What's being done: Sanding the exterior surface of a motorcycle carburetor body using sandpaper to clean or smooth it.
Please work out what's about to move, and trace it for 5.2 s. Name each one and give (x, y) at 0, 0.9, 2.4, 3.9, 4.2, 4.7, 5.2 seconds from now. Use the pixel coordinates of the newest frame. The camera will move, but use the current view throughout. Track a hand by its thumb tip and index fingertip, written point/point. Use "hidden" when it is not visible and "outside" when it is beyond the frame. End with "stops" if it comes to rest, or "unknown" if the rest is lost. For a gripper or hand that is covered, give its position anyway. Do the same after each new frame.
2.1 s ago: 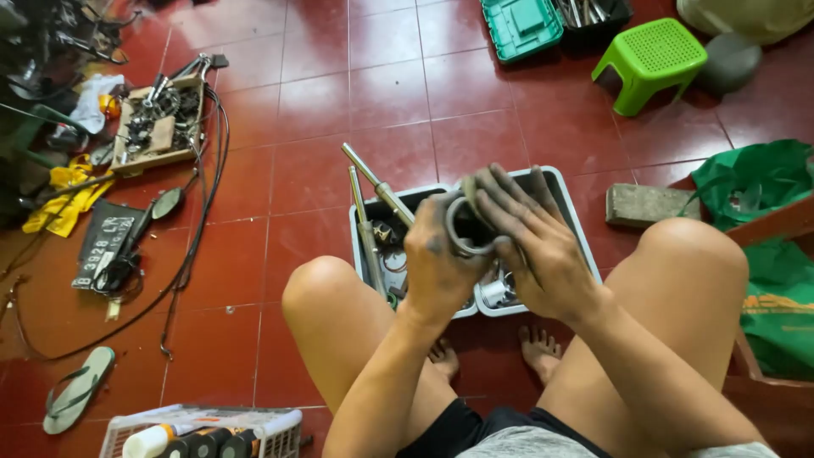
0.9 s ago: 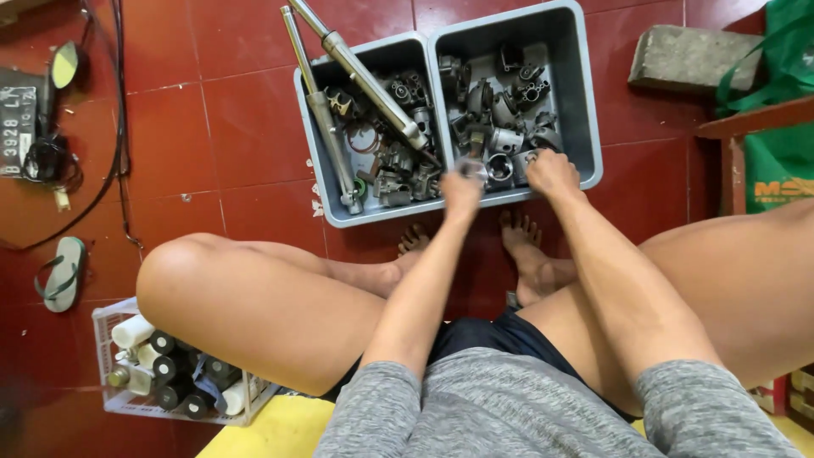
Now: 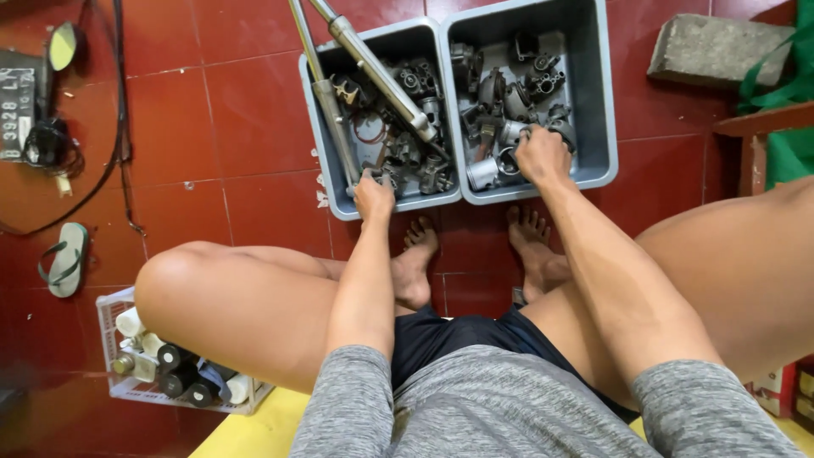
gray metal carburetor body with flared intake: (382, 179) (396, 102) (381, 154) (383, 221) (364, 215) (416, 225) (365, 183)
piece of sandpaper: (529, 132) (464, 62) (392, 109) (406, 183) (377, 185) (377, 162) (368, 166)
left hand: (384, 178)/(378, 176) (348, 83)/(365, 73) (355, 152)/(361, 103) (456, 233)/(394, 193) (442, 223)/(371, 189) (483, 218)/(428, 191) (410, 180)/(350, 147)
right hand: (525, 135)/(528, 135) (472, 33)/(467, 25) (427, 259)/(395, 115) (441, 322)/(405, 206) (436, 354)/(388, 209) (441, 327)/(391, 134) (448, 313)/(382, 151)

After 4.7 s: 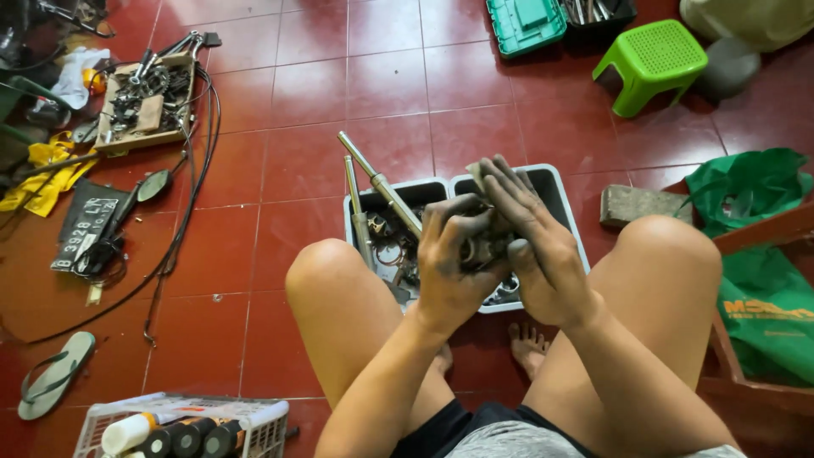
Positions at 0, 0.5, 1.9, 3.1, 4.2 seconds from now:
gray metal carburetor body with flared intake: (478, 242) (447, 223) (458, 222) (454, 223) (458, 237)
piece of sandpaper: (482, 181) (469, 192) (473, 185) (511, 206) (496, 208)
left hand: (516, 237)/(488, 217) (471, 224)/(444, 199) (490, 232)/(459, 199) (468, 236)/(446, 201) (496, 243)/(462, 217)
right hand: (514, 250)/(481, 177) (512, 256)/(469, 194) (516, 248)/(476, 190) (537, 200)/(508, 190) (522, 259)/(487, 218)

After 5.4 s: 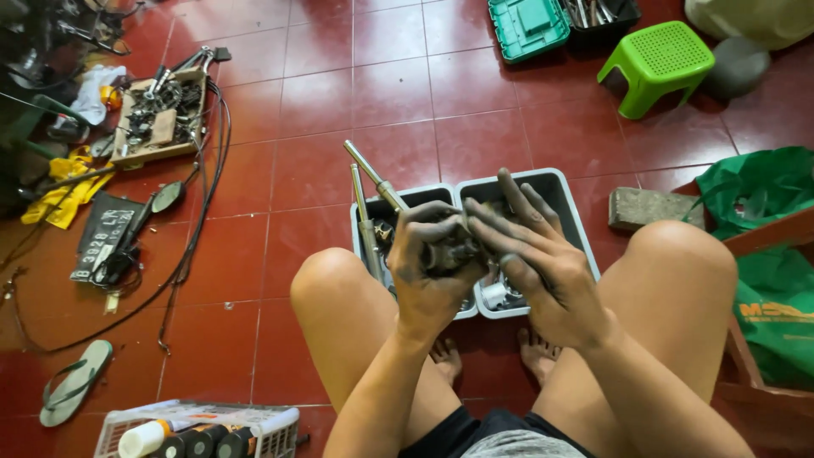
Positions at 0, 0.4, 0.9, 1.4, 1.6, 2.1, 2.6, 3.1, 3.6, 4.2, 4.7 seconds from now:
gray metal carburetor body with flared intake: (449, 246) (445, 237) (468, 236) (457, 216) (457, 223) (462, 228) (452, 229) (441, 227) (430, 226) (409, 218) (438, 226)
piece of sandpaper: (478, 216) (547, 189) (519, 196) (524, 222) (533, 216) (483, 206) (469, 200) (455, 210) (462, 208) (468, 199) (463, 198)
left hand: (486, 236)/(456, 224) (468, 246)/(436, 214) (478, 246)/(468, 208) (443, 222)/(446, 195) (424, 218)/(453, 208) (450, 220)/(424, 204) (461, 229)/(443, 203) (448, 230)/(433, 202) (419, 213)/(407, 191) (386, 208)/(385, 191) (446, 220)/(416, 202)
right hand: (505, 255)/(466, 223) (585, 189)/(565, 176) (529, 221)/(532, 208) (518, 226)/(538, 231) (549, 225)/(576, 213) (503, 243)/(490, 202) (483, 264)/(471, 200) (469, 299)/(455, 226) (466, 297)/(456, 219) (479, 262)/(467, 192) (482, 252)/(468, 189)

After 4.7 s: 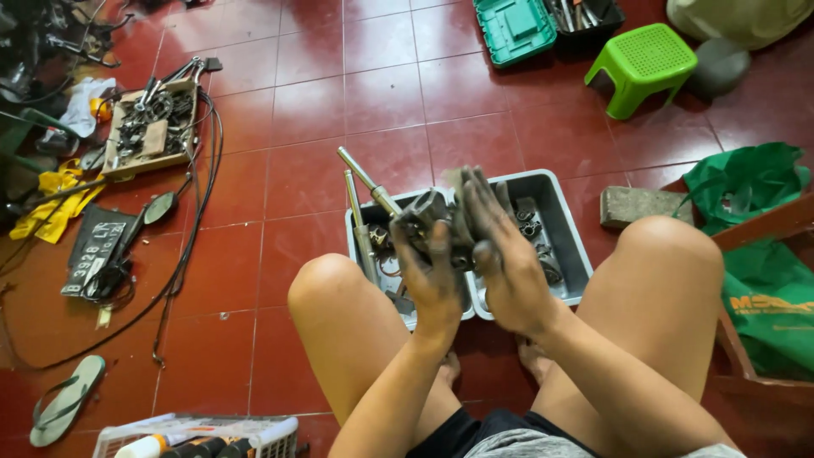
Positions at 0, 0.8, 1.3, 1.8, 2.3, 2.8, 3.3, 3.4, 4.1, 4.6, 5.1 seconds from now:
gray metal carburetor body with flared intake: (435, 226) (415, 222) (414, 227) (422, 231) (415, 227) (413, 218) (463, 234) (468, 239) (468, 216) (472, 227) (468, 224)
piece of sandpaper: (459, 197) (450, 219) (440, 227) (451, 213) (444, 218) (537, 172) (469, 200) (466, 205) (476, 241) (462, 266) (474, 264)
left hand: (442, 220)/(412, 204) (428, 222)/(387, 209) (442, 219)/(401, 206) (437, 232)/(395, 213) (438, 225)/(396, 215) (383, 202)/(404, 197) (446, 218)/(456, 200) (447, 219)/(456, 198) (476, 245)/(472, 223) (465, 239)/(461, 217) (458, 231)/(469, 217)
right hand: (479, 250)/(464, 188) (475, 290)/(455, 225) (467, 302)/(447, 237) (482, 282)/(456, 211) (471, 286)/(446, 219) (559, 184)/(538, 160) (515, 227)/(479, 209) (507, 231)/(481, 215) (481, 248)/(503, 180) (452, 276)/(473, 184) (477, 265)/(482, 191)

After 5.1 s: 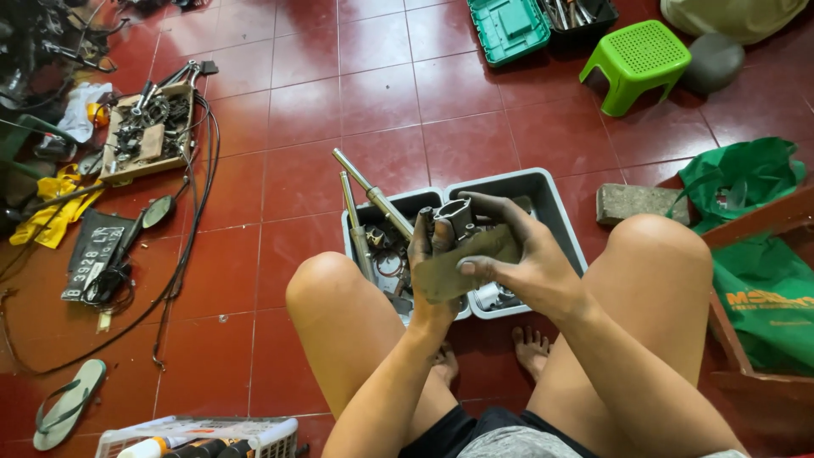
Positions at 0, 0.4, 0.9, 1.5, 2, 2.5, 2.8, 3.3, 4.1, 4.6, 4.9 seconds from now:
gray metal carburetor body with flared intake: (455, 225) (459, 232) (456, 228) (459, 226) (447, 210) (447, 211) (430, 214) (434, 224) (427, 217) (427, 219) (437, 232)
piece of sandpaper: (460, 265) (463, 275) (472, 256) (464, 262) (469, 235) (485, 226) (454, 243) (469, 221) (459, 222) (463, 228) (457, 226)
left hand: (445, 232)/(457, 218) (431, 222)/(447, 213) (432, 249)/(441, 225) (431, 232)/(444, 218) (395, 218)/(444, 190) (438, 236)/(448, 205) (426, 211)/(426, 192) (458, 223)/(434, 201) (441, 205)/(401, 201) (414, 204)/(397, 208) (427, 206)/(405, 206)
right hand: (463, 266)/(467, 192) (459, 284)/(458, 195) (469, 251)/(467, 200) (481, 259)/(472, 186) (499, 213)/(510, 218) (498, 209)/(527, 194) (473, 242)/(448, 211) (480, 236)/(464, 189) (469, 238)/(451, 204) (473, 235)/(456, 210) (462, 240)/(440, 212)

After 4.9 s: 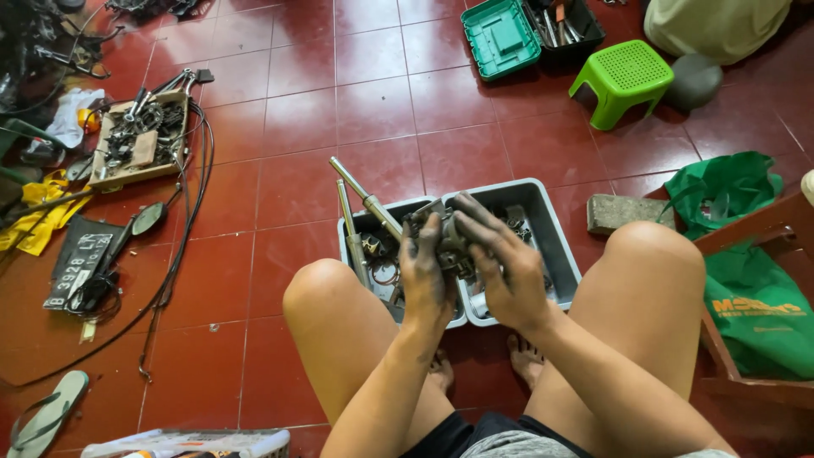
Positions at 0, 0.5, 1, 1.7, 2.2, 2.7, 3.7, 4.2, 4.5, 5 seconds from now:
gray metal carburetor body with flared intake: (441, 237) (458, 234) (443, 228) (453, 232) (425, 226) (437, 229) (441, 242) (426, 239) (433, 237) (448, 238)
piece of sandpaper: (467, 229) (489, 209) (468, 221) (472, 215) (460, 215) (477, 205) (554, 208) (510, 243) (509, 243) (507, 228)
left hand: (434, 211)/(409, 211) (454, 215)/(441, 200) (433, 199)/(405, 209) (457, 202)/(424, 204) (432, 211)/(428, 205) (417, 210)/(398, 214) (423, 227)/(413, 202) (432, 232)/(422, 217) (433, 230)/(428, 221) (451, 237)/(441, 219)
right hand: (472, 243)/(451, 215) (498, 224)/(478, 197) (470, 241)/(455, 206) (482, 230)/(462, 198) (452, 268)/(436, 237) (473, 256)/(454, 224) (554, 183)/(553, 189) (483, 256)/(467, 232) (482, 244)/(481, 219) (489, 222)/(504, 219)

